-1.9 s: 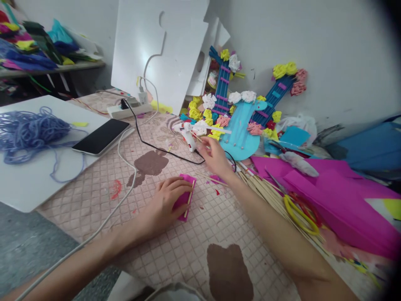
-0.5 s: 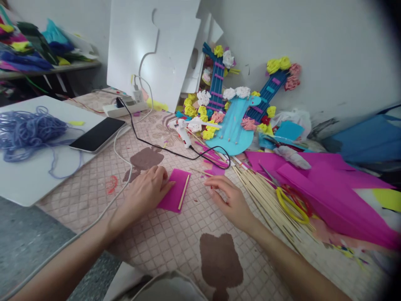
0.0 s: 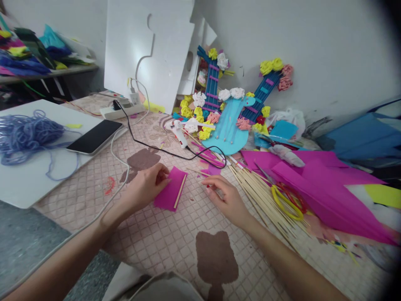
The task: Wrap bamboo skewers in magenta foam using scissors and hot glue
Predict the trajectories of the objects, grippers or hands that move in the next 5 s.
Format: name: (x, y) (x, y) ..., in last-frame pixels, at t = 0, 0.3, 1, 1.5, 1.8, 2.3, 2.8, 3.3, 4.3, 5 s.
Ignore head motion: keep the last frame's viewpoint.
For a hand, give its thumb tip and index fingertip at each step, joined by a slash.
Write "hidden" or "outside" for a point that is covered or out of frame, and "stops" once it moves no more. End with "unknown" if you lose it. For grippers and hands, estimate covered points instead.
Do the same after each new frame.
magenta foam piece with short bamboo skewer: (171, 189) (172, 188) (170, 188) (170, 188) (173, 188) (173, 186) (177, 174) (208, 180) (213, 209) (210, 211)
left hand: (168, 180)/(168, 178) (170, 177)/(172, 173) (168, 165)/(171, 165) (168, 176)/(164, 180) (173, 180)/(169, 182) (177, 177)/(173, 177) (183, 168)/(181, 168) (204, 173)/(208, 172) (203, 193)/(209, 191) (198, 196)/(202, 199)
right hand: (208, 189)/(202, 184) (208, 189)/(202, 184) (169, 166)/(169, 165) (202, 157)/(201, 159) (199, 170)/(197, 172) (195, 178)/(192, 178) (197, 175)/(195, 179) (216, 192)/(219, 186) (228, 204)/(221, 204) (224, 207)/(217, 206)

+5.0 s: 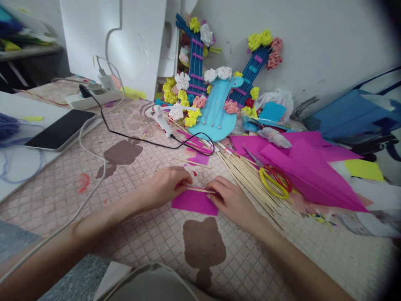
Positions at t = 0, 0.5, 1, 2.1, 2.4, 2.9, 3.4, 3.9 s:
left hand: (184, 186)/(189, 188) (187, 189)/(190, 192) stops
right hand: (211, 194)/(205, 194) (212, 203)/(201, 194) (211, 204)/(202, 196) (207, 192)/(205, 196) (205, 194)/(204, 199) (205, 195)/(204, 201) (205, 196)/(202, 200) (206, 199)/(204, 205)

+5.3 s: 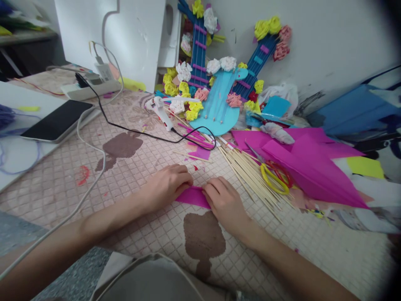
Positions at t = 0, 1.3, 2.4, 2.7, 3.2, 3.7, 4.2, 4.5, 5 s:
left hand: (189, 184)/(190, 189) (175, 194)/(187, 195) (196, 191)/(194, 196) (195, 191)/(192, 196) (189, 188)/(190, 194) (183, 187)/(185, 192) stops
right hand: (205, 191)/(203, 194) (210, 211)/(201, 195) (218, 222)/(202, 201) (217, 195)/(213, 194) (213, 195)/(211, 202) (215, 205)/(207, 200) (215, 214)/(208, 201) (217, 207)/(207, 196) (207, 201)/(203, 200)

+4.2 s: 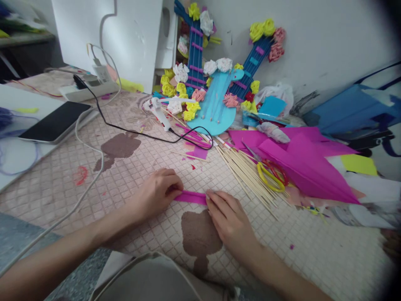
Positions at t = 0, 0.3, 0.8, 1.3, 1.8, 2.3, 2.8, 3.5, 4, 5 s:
magenta foam piece with short bamboo skewer: (191, 197) (192, 198) (190, 197) (190, 198) (195, 199) (194, 200) (195, 200) (193, 184) (189, 137) (190, 145)
left hand: (178, 190)/(181, 194) (177, 190)/(181, 194) (179, 189)/(181, 194) (177, 190)/(180, 194) (179, 211)/(196, 200) (177, 221)/(194, 209) (185, 208)/(194, 201) (182, 181)/(182, 187) (186, 140)/(184, 143) (189, 147)/(187, 151)
right hand: (212, 212)/(205, 200) (213, 205)/(204, 195) (204, 199)/(200, 199) (205, 207)/(199, 197) (204, 213)/(199, 198) (202, 226)/(200, 203) (203, 230)/(202, 205) (222, 187)/(220, 193) (217, 166)/(212, 165) (212, 158)/(209, 159)

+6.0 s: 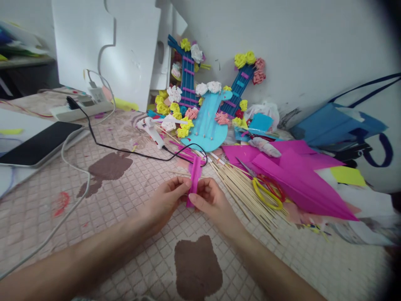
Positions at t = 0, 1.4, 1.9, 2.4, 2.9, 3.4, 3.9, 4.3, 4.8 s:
magenta foam piece with short bamboo skewer: (195, 181) (186, 175) (186, 175) (186, 177) (193, 187) (199, 196) (188, 195) (165, 187) (142, 178)
left hand: (195, 182)/(192, 188) (194, 182)/(190, 185) (194, 182)/(190, 183) (194, 182)/(188, 185) (199, 189)/(195, 190) (205, 201)/(198, 199) (195, 198)/(187, 197) (168, 187)/(166, 188) (144, 173)/(146, 177)
right hand: (190, 194)/(197, 188) (192, 190)/(195, 192) (193, 190)/(197, 194) (193, 192)/(196, 195) (201, 183)/(199, 185) (197, 186)/(197, 191) (186, 181)/(188, 188) (163, 172)/(165, 179) (138, 163)/(146, 169)

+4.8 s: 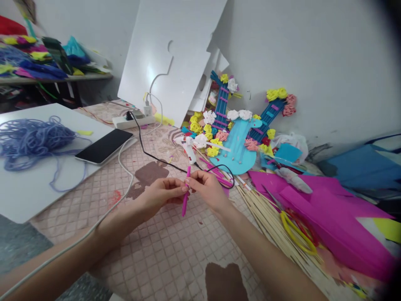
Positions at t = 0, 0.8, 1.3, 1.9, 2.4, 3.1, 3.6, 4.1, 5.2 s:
magenta foam piece with short bamboo skewer: (186, 191) (178, 187) (178, 188) (181, 196) (181, 199) stops
white hot glue gun: (190, 149) (193, 143) (223, 165) (222, 196) (224, 188) (226, 194) (226, 189) (226, 198) (224, 201)
left hand: (189, 188)/(188, 191) (180, 183)/(178, 187) (180, 184)/(178, 189) (185, 193)/(180, 197) (185, 196)/(180, 200) stops
right hand: (185, 178)/(189, 183) (184, 153)/(188, 153) (214, 173)/(212, 176) (217, 207)/(215, 214) (218, 198)/(211, 195) (220, 205)/(210, 199) (220, 199)/(211, 192) (220, 209)/(210, 199) (219, 212)/(208, 197)

